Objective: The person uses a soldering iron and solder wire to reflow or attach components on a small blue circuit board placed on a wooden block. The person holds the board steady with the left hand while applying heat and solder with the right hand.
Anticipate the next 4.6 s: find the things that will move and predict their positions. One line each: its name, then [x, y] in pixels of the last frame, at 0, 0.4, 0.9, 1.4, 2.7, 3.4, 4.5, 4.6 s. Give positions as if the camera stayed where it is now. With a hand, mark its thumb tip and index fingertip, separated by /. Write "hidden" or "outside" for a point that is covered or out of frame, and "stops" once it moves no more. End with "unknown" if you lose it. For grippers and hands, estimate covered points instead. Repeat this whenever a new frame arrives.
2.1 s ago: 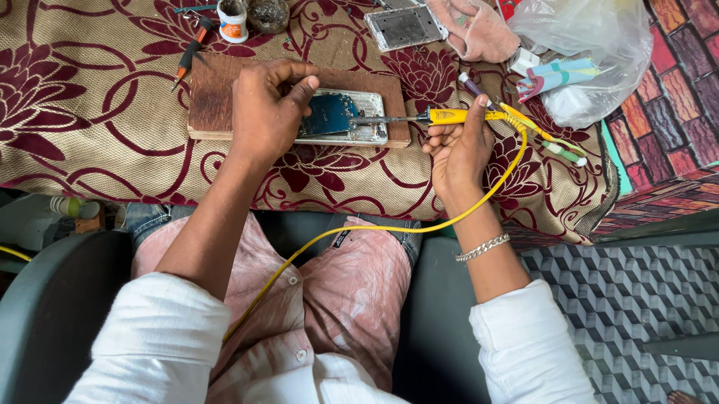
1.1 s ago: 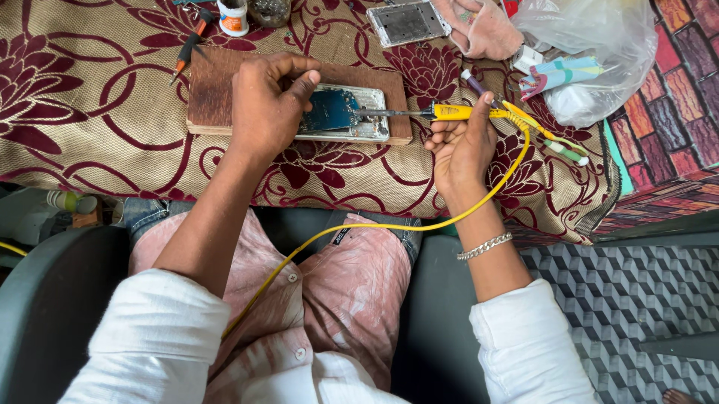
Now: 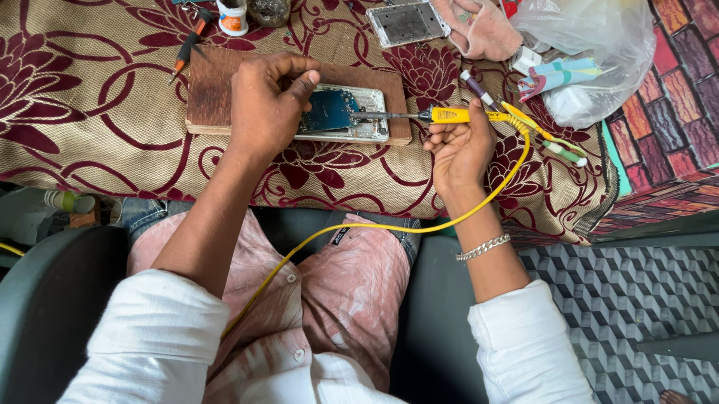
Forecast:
yellow soldering iron: [442, 116] [444, 117] [458, 104] [462, 101] [433, 106] [424, 114] [422, 122] [422, 123]
right hand: [482, 102]/[453, 112] [483, 105]/[459, 109] [495, 103]/[483, 98] [504, 105]/[495, 97] [456, 108]/[459, 91] [444, 115]/[448, 98] [444, 126]/[444, 113] [444, 128]/[444, 115]

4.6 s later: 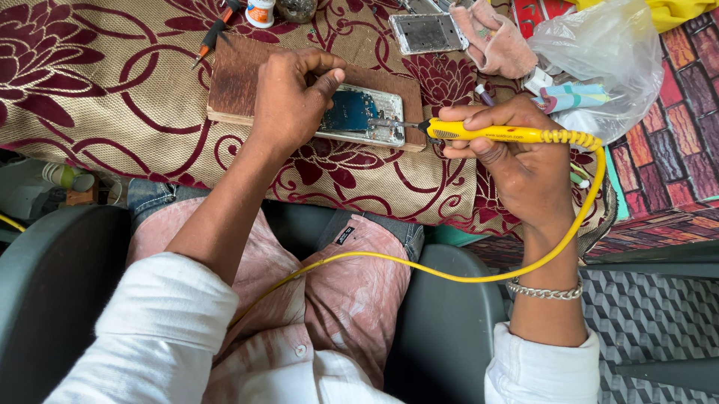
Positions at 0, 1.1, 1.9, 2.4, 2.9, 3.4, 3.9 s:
yellow soldering iron: [453, 130] [465, 119] stops
right hand: [476, 137]/[474, 124] [494, 122]/[492, 111] [485, 123]/[484, 109] [484, 123]/[484, 111] [483, 123]/[484, 110] [498, 118]/[500, 104] [494, 118]/[495, 104]

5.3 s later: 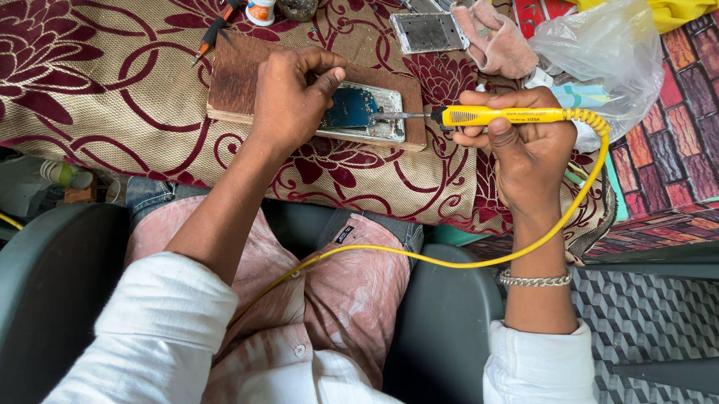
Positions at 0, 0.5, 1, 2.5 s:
yellow soldering iron: [465, 116] [464, 117] [515, 96] [460, 109]
right hand: [494, 114]/[494, 102] [493, 116]/[493, 103] [563, 102]/[553, 90] [500, 107]/[489, 104]

